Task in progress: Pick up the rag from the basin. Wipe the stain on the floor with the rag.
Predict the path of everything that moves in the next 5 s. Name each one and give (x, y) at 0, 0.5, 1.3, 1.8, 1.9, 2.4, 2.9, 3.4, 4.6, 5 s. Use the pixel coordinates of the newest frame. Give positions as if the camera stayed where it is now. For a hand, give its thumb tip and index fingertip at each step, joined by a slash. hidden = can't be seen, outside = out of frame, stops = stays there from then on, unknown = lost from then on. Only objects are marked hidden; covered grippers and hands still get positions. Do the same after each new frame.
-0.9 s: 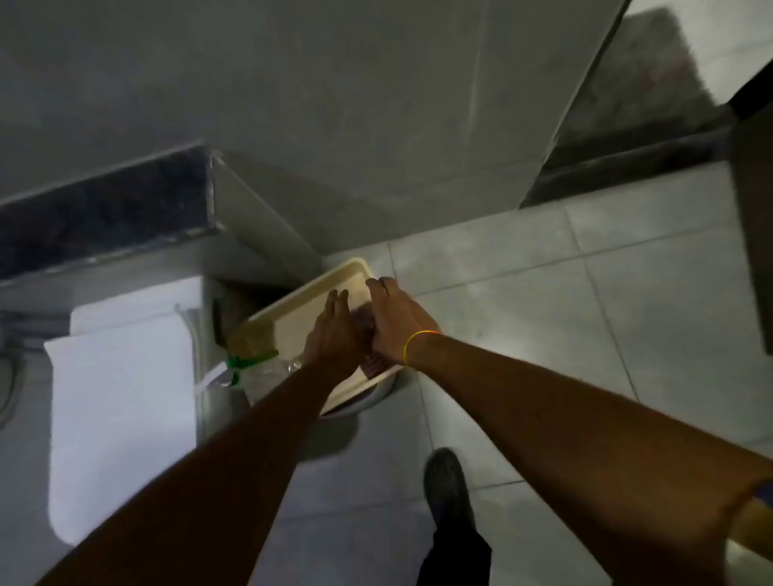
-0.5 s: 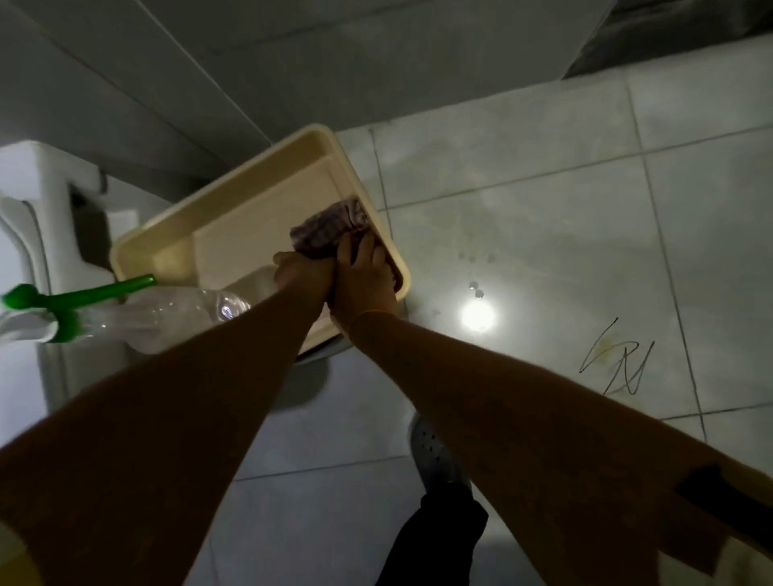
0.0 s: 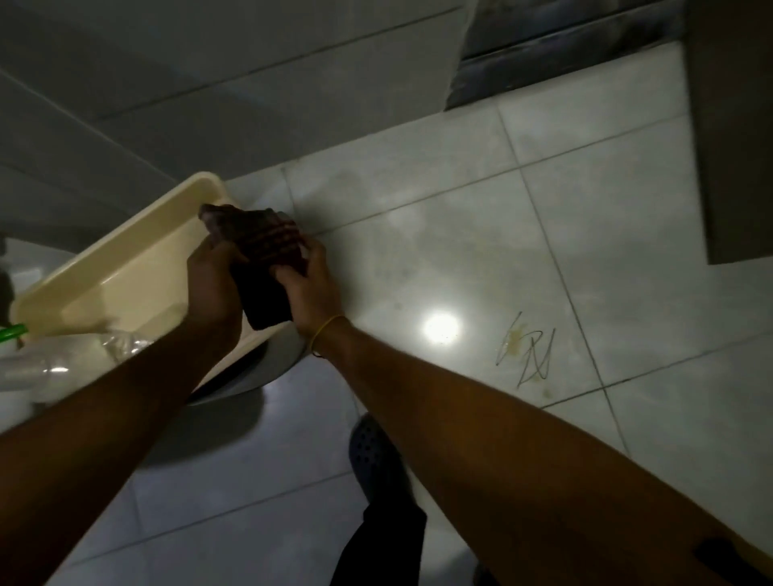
red checkered rag: (258, 260) (536, 376) (535, 378) (507, 370) (535, 394) (510, 340) (547, 319) (562, 386) (499, 349) (502, 357)
left hand: (255, 260)/(269, 235) (534, 377)/(526, 364) (476, 396)/(461, 360) (474, 394)/(460, 360) (474, 394)/(460, 360) (473, 393)/(459, 360) (474, 393)/(459, 359) (475, 392)/(459, 359) (480, 372)/(465, 352) (498, 344)/(489, 347)
right hand: (282, 266)/(301, 240) (544, 380)/(566, 351) (509, 395)/(532, 371) (494, 399)/(507, 369) (517, 418)/(532, 389) (488, 363)/(502, 336) (523, 328)/(541, 305) (545, 395)/(558, 372) (494, 368)/(500, 348) (509, 352)/(507, 350)

